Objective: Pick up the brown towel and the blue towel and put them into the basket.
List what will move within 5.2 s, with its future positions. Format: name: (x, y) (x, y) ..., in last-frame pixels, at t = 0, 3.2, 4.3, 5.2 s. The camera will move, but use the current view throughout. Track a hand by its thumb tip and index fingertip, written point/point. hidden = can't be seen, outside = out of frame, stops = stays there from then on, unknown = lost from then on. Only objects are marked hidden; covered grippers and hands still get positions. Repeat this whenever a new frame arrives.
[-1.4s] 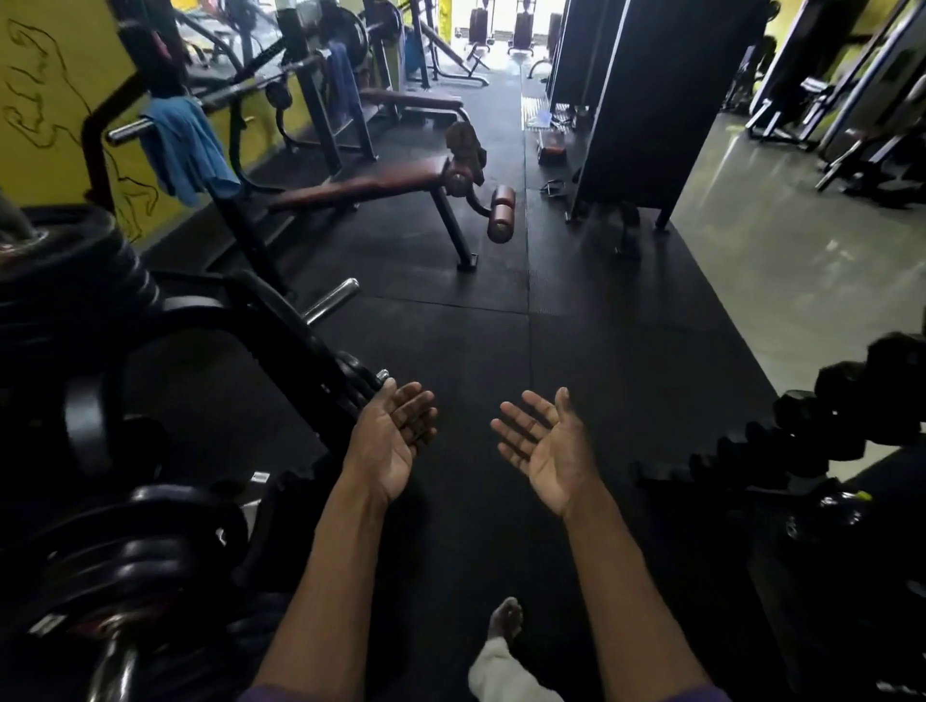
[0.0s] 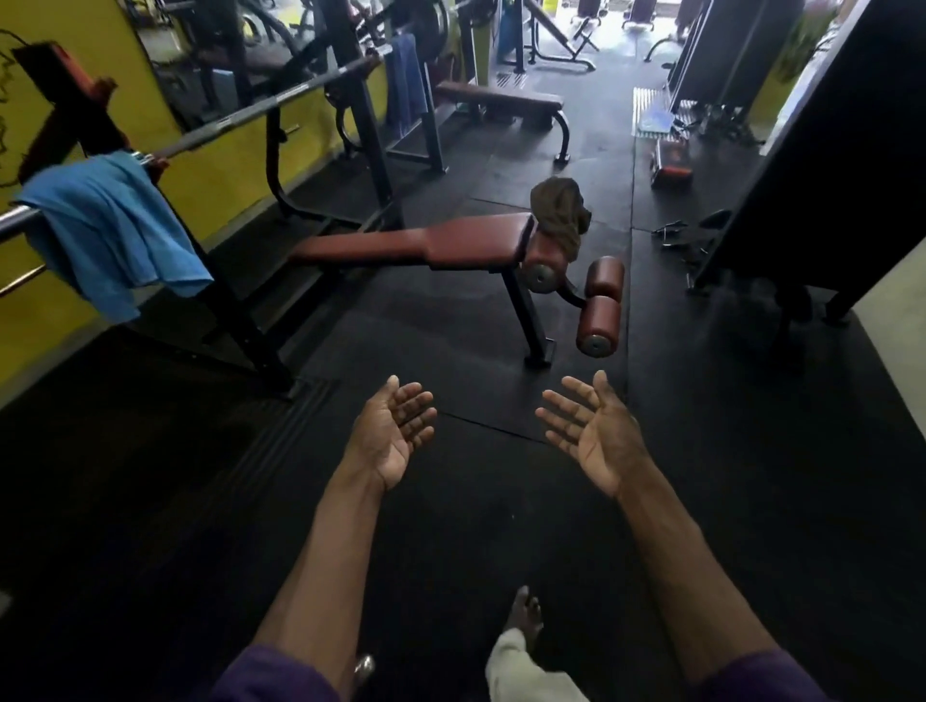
brown towel: (560, 214) (320, 225) (242, 213) (248, 298)
light blue towel: (113, 232) (113, 232) (121, 223) (277, 351)
left hand: (400, 379)/(426, 388) (193, 166)/(203, 172) (83, 188)/(67, 181) (259, 303)/(258, 321)
right hand: (596, 373)/(560, 382) (305, 166)/(313, 179) (223, 171)/(210, 169) (218, 259)/(211, 265)

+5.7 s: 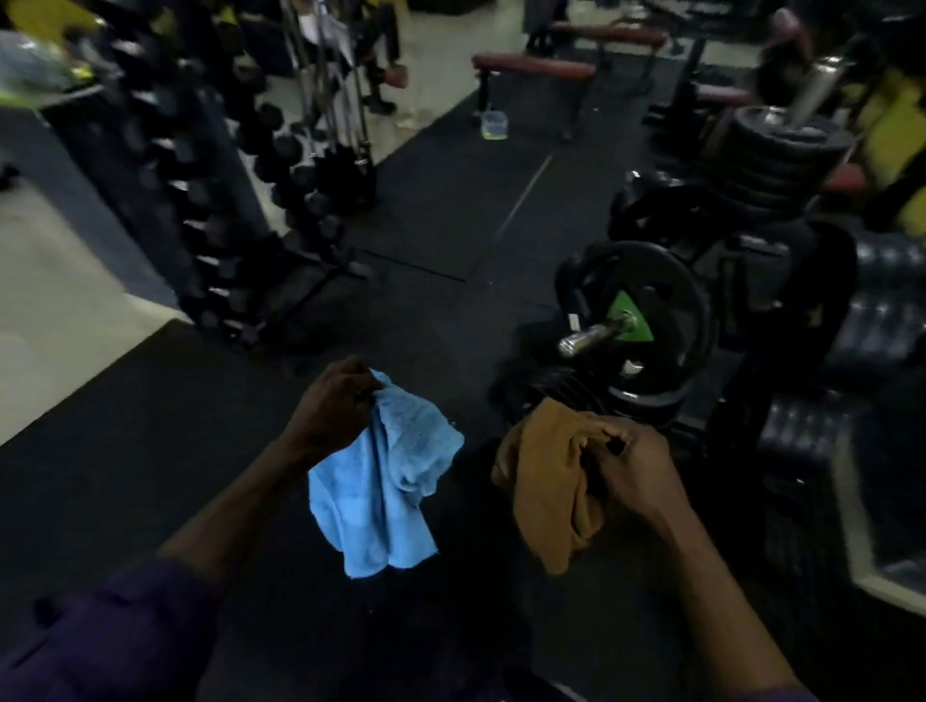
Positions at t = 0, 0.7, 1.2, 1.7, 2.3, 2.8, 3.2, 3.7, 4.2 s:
brown towel: (551, 481) (473, 294) (456, 227) (489, 173) (526, 142) (546, 110) (582, 84) (611, 62) (630, 51)
light blue towel: (383, 475) (350, 278) (348, 211) (410, 149) (475, 106) (510, 76) (546, 57) (574, 45) (601, 35)
left hand: (359, 398)/(372, 399) (316, 234)/(325, 232) (331, 164)/(341, 161) (400, 110)/(409, 112) (470, 70)/(475, 70) (513, 40)/(518, 41) (547, 24)/(552, 23) (576, 13)/(580, 11) (606, 1)/outside
right hand: (589, 439)/(568, 424) (480, 227)/(477, 223) (459, 167)/(455, 163) (492, 120)/(486, 113) (528, 95)/(522, 91) (555, 64)/(554, 61) (589, 43)/(588, 39) (618, 25)/(620, 21) (642, 15)/(642, 12)

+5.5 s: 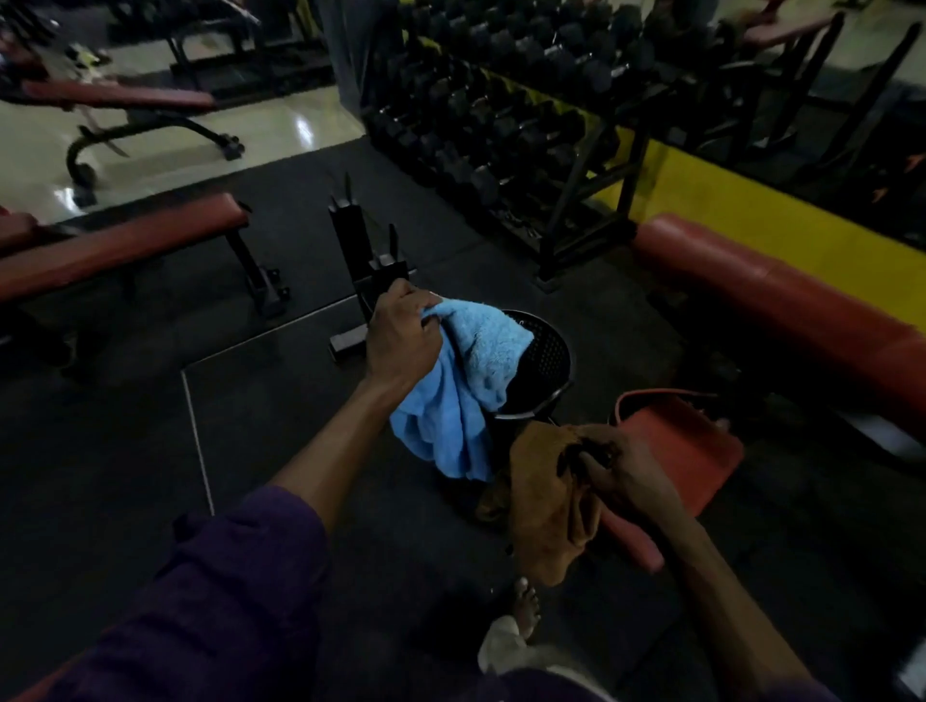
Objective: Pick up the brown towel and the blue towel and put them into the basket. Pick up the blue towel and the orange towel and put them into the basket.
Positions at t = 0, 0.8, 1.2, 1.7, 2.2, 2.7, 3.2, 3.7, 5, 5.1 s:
brown towel: (550, 498) (518, 428) (509, 379) (511, 338) (500, 359) (500, 359) (500, 359) hidden hidden hidden
light blue towel: (460, 384) (498, 360) (481, 343) (481, 343) (481, 343) (481, 343) (481, 343) hidden hidden hidden
left hand: (428, 315)/(439, 310) (487, 254)/(487, 232) (435, 266)/(438, 260) (426, 266)/(430, 260) (453, 270)/(457, 268) (562, 282)/(563, 295) (821, 508)/(811, 549) outside unknown
right hand: (580, 457)/(562, 433) (526, 329)/(520, 321) (506, 290)/(503, 281) (505, 256)/(509, 248) (499, 293)/(508, 292) (605, 326)/(590, 341) outside unknown

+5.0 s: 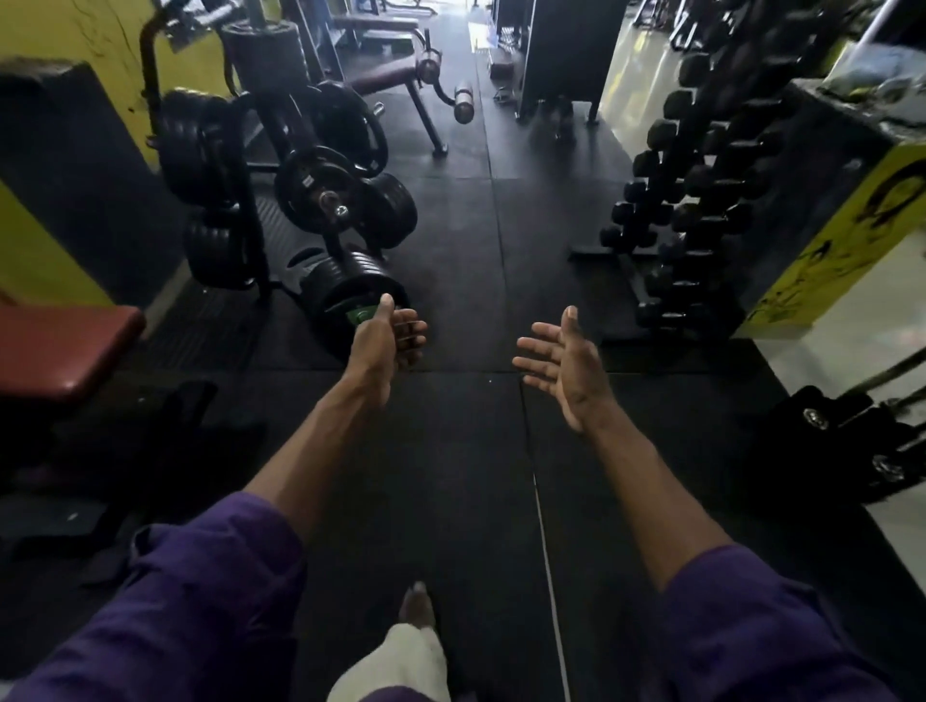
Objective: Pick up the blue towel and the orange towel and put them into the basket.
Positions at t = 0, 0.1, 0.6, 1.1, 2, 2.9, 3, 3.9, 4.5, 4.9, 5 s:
left hand: (390, 299)/(421, 319) (403, 260)/(430, 281) (444, 141)/(461, 162) (473, 55)/(487, 72) (454, 14)/(464, 29) outside outside outside outside outside outside
right hand: (567, 311)/(526, 331) (562, 273)/(526, 295) (548, 147)/(522, 170) (551, 54)/(529, 78) (506, 10)/(492, 27) outside outside outside outside outside outside

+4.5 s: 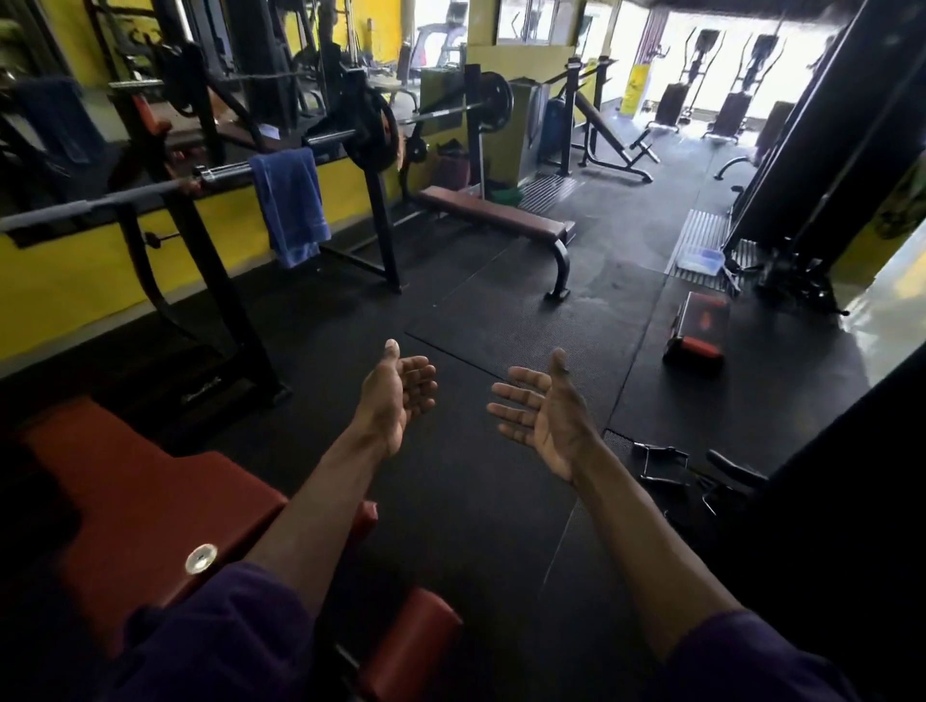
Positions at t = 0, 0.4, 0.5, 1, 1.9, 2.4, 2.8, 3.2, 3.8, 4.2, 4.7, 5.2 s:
dark blue towel: (291, 204) (291, 204) (291, 204) (291, 204) (291, 204) (295, 203) (286, 234) (288, 227) (350, 195) (368, 205) (370, 200) (369, 211)
left hand: (399, 340)/(437, 361) (452, 270)/(479, 286) (451, 255)/(476, 270) (401, 211)/(420, 223) (338, 134)/(348, 143) (301, 133)/(293, 130) (285, 164)/(270, 160) (279, 152)/(282, 157) (336, 131)/(344, 130) (351, 138)/(362, 132) (374, 140)/(373, 141) (366, 149)/(364, 148)
right hand: (558, 344)/(509, 368) (571, 255)/(534, 281) (561, 236)/(526, 263) (479, 194)/(457, 218) (389, 136)/(376, 155) (359, 127)/(349, 144) (339, 123)/(330, 139) (342, 122)/(334, 137) (377, 115)/(370, 129) (400, 110)/(397, 116) (394, 117)/(397, 124) (388, 125)/(389, 125)

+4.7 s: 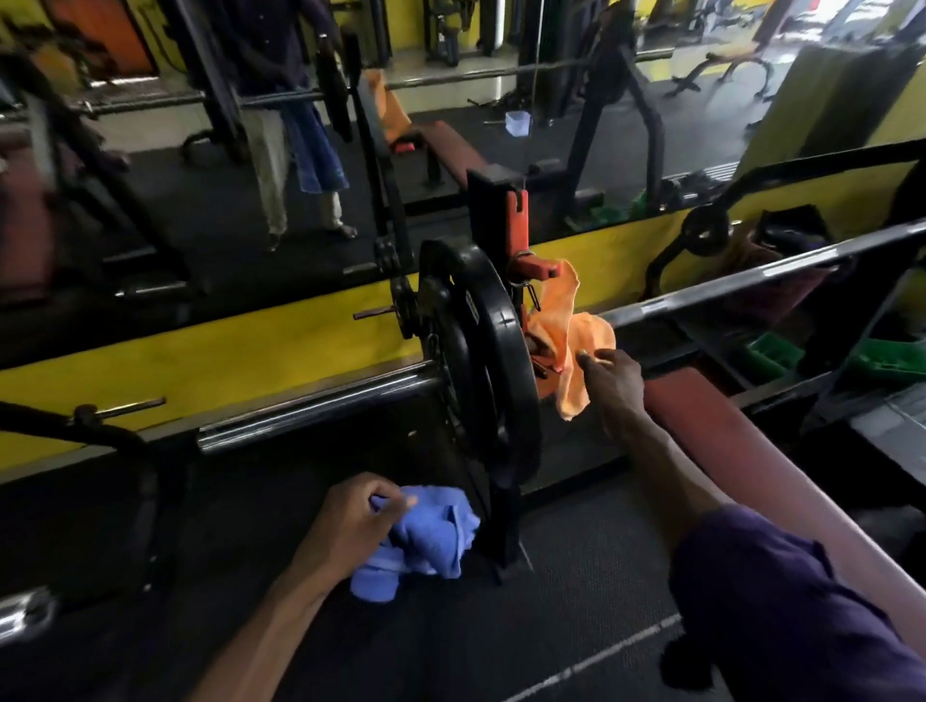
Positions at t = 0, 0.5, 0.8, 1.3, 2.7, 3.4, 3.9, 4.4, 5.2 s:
dark blue towel: (420, 537) (414, 551) (387, 575) (392, 654) hidden hidden hidden hidden hidden
orange towel: (567, 342) (553, 329) (572, 349) (569, 532) hidden hidden hidden hidden hidden
left hand: (408, 502)/(399, 510) (382, 507)/(384, 492) (384, 539)/(400, 529) outside unknown
right hand: (580, 351)/(591, 356) (564, 342)/(577, 329) (595, 391)/(589, 396) (587, 603)/(585, 605) unknown

